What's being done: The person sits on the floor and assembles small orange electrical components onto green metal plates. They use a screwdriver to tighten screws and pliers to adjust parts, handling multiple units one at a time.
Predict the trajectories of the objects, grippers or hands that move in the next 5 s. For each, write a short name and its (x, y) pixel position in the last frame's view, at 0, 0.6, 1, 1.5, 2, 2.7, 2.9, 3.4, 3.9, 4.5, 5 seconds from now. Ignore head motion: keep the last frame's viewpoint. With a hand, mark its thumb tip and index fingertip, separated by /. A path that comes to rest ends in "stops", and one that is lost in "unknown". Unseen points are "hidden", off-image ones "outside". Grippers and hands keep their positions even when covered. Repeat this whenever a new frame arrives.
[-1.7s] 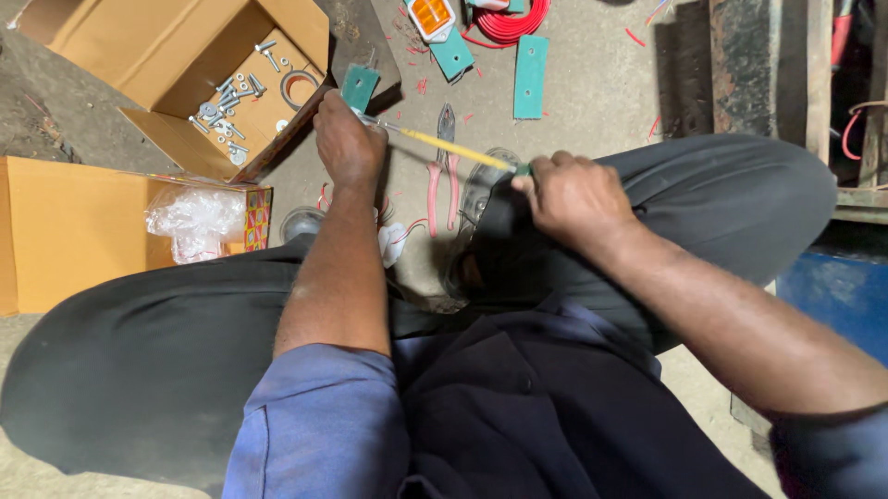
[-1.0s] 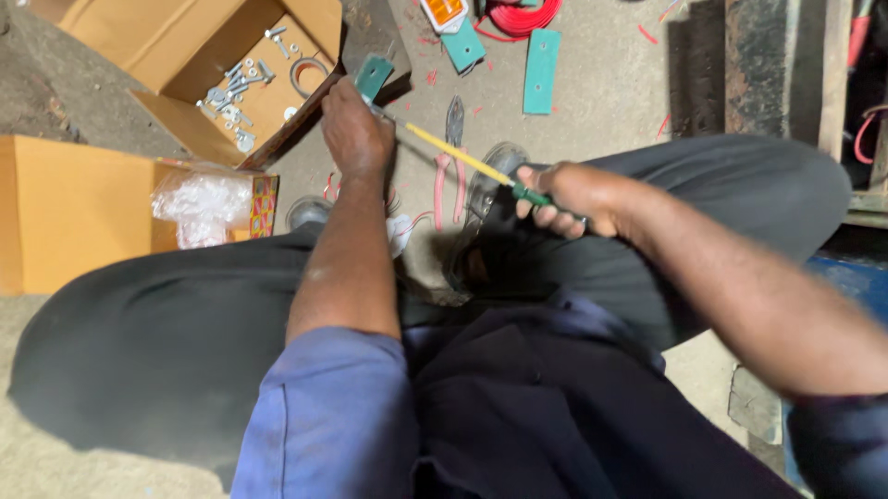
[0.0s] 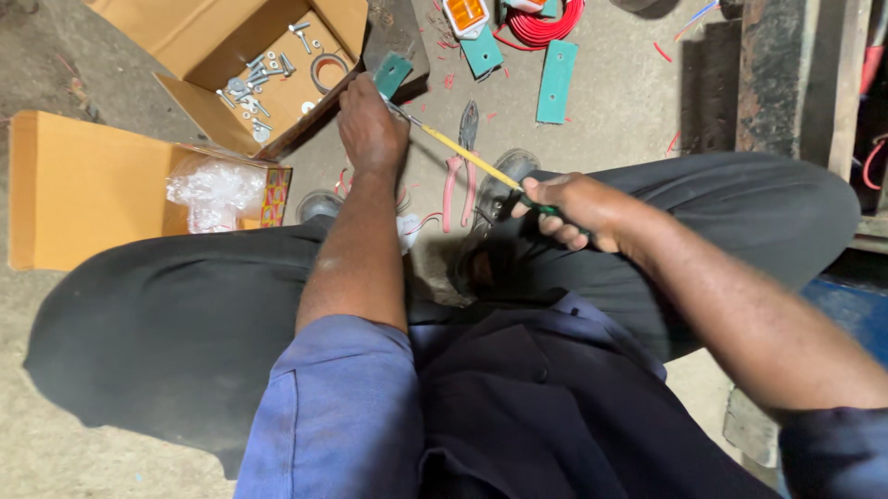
yellow-shaft screwdriver with green handle: (488, 169) (490, 168) (480, 168) (537, 67) (560, 10) (528, 13) (514, 19) (526, 31) (502, 67) (495, 104) (483, 155)
orange and white lamp on green plate: (380, 100) (378, 97) (378, 97) (387, 71) (490, 65) (474, 86) (461, 75) (456, 80) (463, 94) (375, 89) (374, 89)
left hand: (387, 110)/(373, 84) (388, 108)/(371, 81) (385, 106)/(371, 80) (364, 17)/(369, 23) (435, 30)/outside (469, 63)/(490, 51) (442, 42)/(471, 42) (436, 44)/(460, 48) (456, 77)/(470, 59) (400, 115)/(366, 69) (406, 100)/(362, 80)
right hand: (521, 190)/(520, 210) (523, 186)/(505, 179) (511, 191)/(505, 182) (501, 137)/(514, 134) (513, 84)/(519, 69) (506, 93)/(497, 50) (495, 96)/(490, 64) (488, 94)/(487, 89) (483, 113)/(477, 121) (531, 176)/(539, 146) (526, 206)/(528, 175)

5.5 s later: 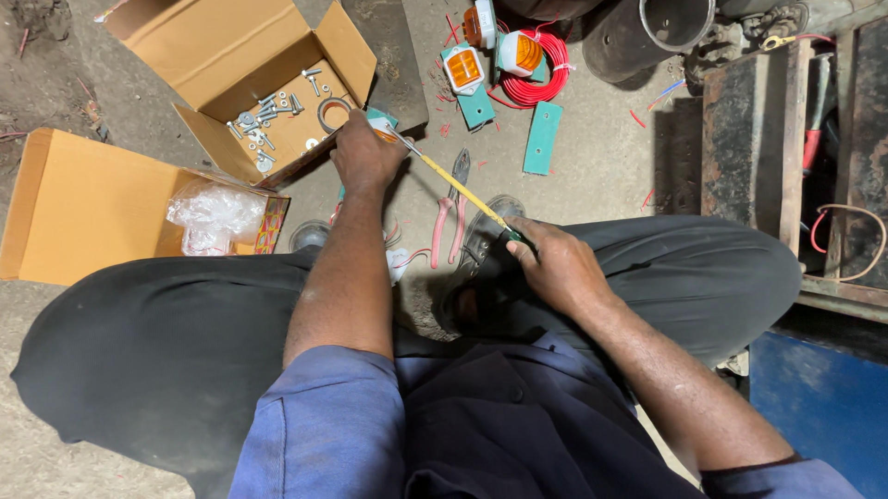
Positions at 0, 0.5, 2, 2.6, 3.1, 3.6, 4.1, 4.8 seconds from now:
yellow-shaft screwdriver with green handle: (472, 198) (480, 189) (484, 199) (486, 210) (483, 204) (484, 207) (485, 210) (490, 186)
left hand: (406, 144)/(368, 126) (406, 146)/(376, 118) (406, 146)/(387, 118) (395, 138)/(383, 116) (396, 140)/(383, 120) (392, 142)/(380, 122) (394, 141)/(380, 121) (401, 139)/(375, 116)
right hand: (510, 246)/(511, 218) (524, 237)/(544, 221) (530, 234)/(535, 242) (523, 235)/(517, 259) (522, 236)/(523, 256) (525, 233)/(517, 253) (521, 232)/(519, 255) (530, 233)/(548, 226)

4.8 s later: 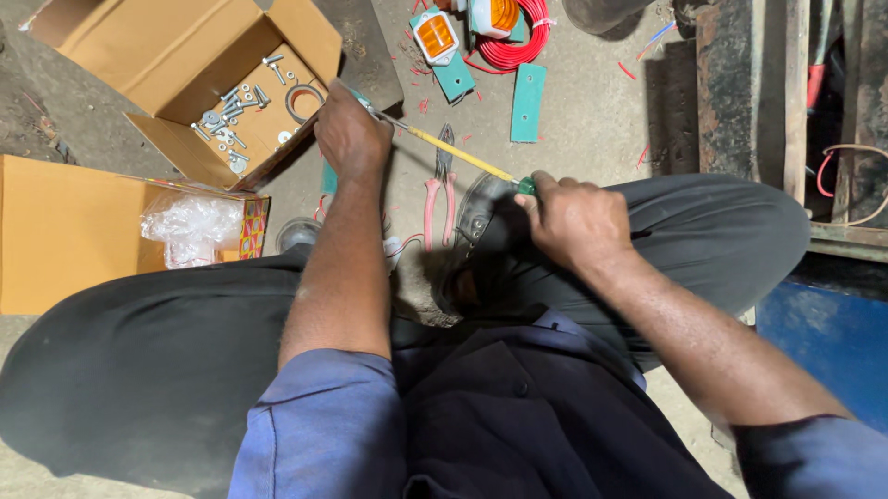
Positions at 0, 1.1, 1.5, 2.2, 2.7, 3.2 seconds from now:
yellow-shaft screwdriver with green handle: (475, 161) (473, 178) (472, 177) (471, 183) stops
right hand: (521, 206)/(540, 197) (520, 200)/(514, 186) (518, 212)/(508, 187) (511, 208)/(505, 184) (508, 212)/(498, 197) (511, 209)/(505, 209)

